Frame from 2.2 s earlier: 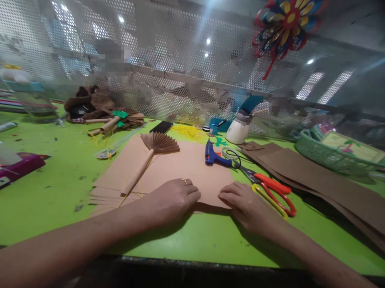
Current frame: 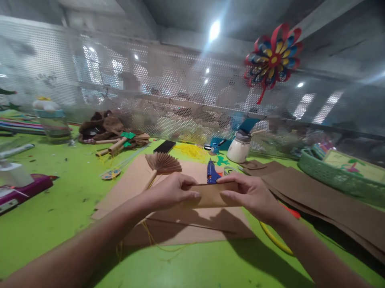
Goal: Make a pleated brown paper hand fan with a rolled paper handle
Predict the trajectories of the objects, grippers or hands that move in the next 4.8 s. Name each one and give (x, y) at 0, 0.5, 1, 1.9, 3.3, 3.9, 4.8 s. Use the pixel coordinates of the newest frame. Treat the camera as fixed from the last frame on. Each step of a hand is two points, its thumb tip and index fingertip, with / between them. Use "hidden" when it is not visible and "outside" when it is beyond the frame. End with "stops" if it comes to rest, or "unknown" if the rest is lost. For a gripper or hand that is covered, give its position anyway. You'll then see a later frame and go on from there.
brown paper strip: (209, 196) (211, 202) (208, 208) (209, 214) (217, 225) (212, 230) (207, 233)
left hand: (200, 198)/(199, 198) (200, 202)/(195, 208) (196, 206)/(192, 210) (204, 205)/(204, 203) (206, 257)/(215, 248) (205, 243)/(209, 245) (188, 239)/(180, 243)
right hand: (222, 194)/(218, 186) (220, 200)/(220, 192) (217, 203)/(226, 204) (216, 208)/(224, 212) (218, 208)/(218, 199) (216, 245)/(207, 234) (238, 244)/(229, 231)

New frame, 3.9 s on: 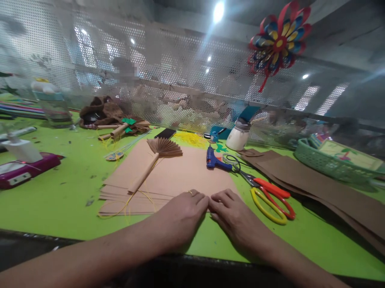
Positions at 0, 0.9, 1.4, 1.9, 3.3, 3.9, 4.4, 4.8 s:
brown paper strip: (209, 203) (204, 205) (206, 205) (210, 199) (206, 177) (205, 178) (207, 184) (219, 220)
red-handled utility knife: (269, 186) (269, 186) (269, 186) (269, 186) (279, 191) (282, 211) (273, 213) (291, 260)
left hand: (203, 213)/(206, 215) (187, 209)/(180, 213) (193, 204)/(181, 208) (201, 196)/(197, 184) (201, 172)/(198, 175) (201, 172)/(198, 175) (205, 177)/(200, 180) (216, 207)/(217, 209)
right hand: (212, 215)/(204, 207) (231, 215)/(224, 205) (231, 213)/(225, 209) (228, 213)/(222, 205) (279, 199)/(265, 184) (283, 211)/(276, 227) (269, 206)/(258, 215) (295, 276)/(272, 240)

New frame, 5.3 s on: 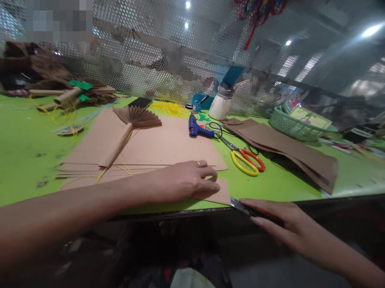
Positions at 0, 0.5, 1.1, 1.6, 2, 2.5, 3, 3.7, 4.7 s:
brown paper strip: (212, 194) (211, 192) (210, 191) (204, 194) (200, 196) stops
red-handled utility knife: (256, 213) (256, 219) (248, 218) (245, 217) (255, 217) (241, 222) (236, 226) (224, 227) (201, 225)
right hand: (254, 220)/(239, 202) (259, 227)/(247, 214) (251, 226)/(239, 213) (249, 226)/(239, 214) (251, 220)/(240, 212) (240, 229)/(231, 219) (235, 230)/(229, 224) (223, 233)/(215, 224) (200, 232)/(194, 226)

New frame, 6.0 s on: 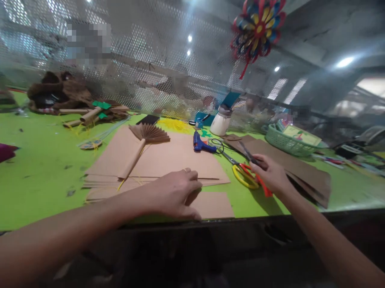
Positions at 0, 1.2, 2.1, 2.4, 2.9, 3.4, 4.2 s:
brown paper strip: (209, 205) (189, 175) (221, 157) (219, 160) (211, 170) (210, 174) (211, 169)
brown paper offcut: hidden (191, 152) (185, 121) (184, 138) stops
pleated brown paper fan with handle: (143, 141) (143, 141) (143, 141) (143, 141) (146, 129) (149, 116) (198, 137)
red-handled utility knife: (254, 161) (248, 155) stops
left hand: (200, 219)/(198, 198) (196, 169)/(197, 167) (183, 120)/(179, 116) (158, 121)/(153, 126) unknown
right hand: (250, 165)/(250, 158) (200, 152)/(199, 156) (219, 144)/(218, 144) (216, 146)/(215, 144) (205, 155)/(204, 149) (202, 159)/(197, 156) (183, 135)/(176, 138)

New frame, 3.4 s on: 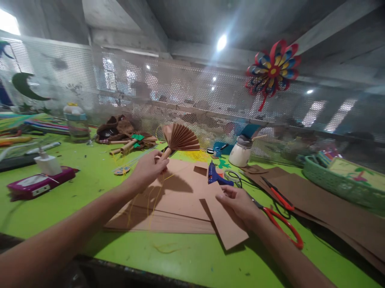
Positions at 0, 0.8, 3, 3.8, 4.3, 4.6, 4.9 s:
brown paper strip: (226, 216) (223, 212) (221, 243) (212, 248) (222, 234) stops
pleated brown paper fan with handle: (170, 149) (211, 171) (182, 191) (172, 205) (178, 200) (181, 205) (181, 206)
left hand: (169, 162)/(166, 163) (203, 182)/(211, 176) (187, 200)/(183, 205) (189, 229)/(184, 227) (185, 204)/(179, 207) (184, 208)/(178, 212) (188, 210)/(180, 216)
right hand: (216, 196)/(212, 191) (196, 171)/(191, 171) (196, 225)/(205, 229) (194, 234)/(206, 240) (223, 197)/(221, 225) (220, 222)/(228, 226) (221, 221)/(226, 221)

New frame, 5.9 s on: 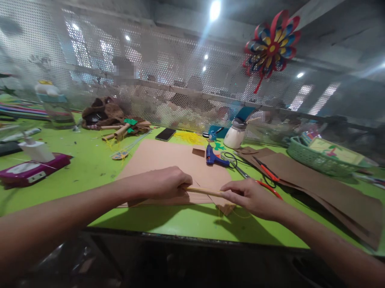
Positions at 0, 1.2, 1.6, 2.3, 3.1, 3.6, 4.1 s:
brown paper strip: (221, 202) (219, 200) (219, 200) (219, 200) (219, 200) (213, 199) (199, 208)
pleated brown paper fan with handle: (182, 187) (182, 198) (179, 193) (177, 185) (174, 182) (174, 184) (170, 181)
left hand: (186, 195)/(180, 197) (191, 203)/(190, 206) (189, 200)/(184, 203) (199, 198)/(194, 202) (201, 199)/(191, 200) (199, 198)/(189, 200) (193, 194)/(187, 198)
right hand: (221, 194)/(220, 200) (231, 206)/(223, 202) (244, 206)/(234, 204) (265, 225)/(257, 223) (206, 186)/(200, 177) (206, 180)/(212, 179) (212, 159)/(209, 160)

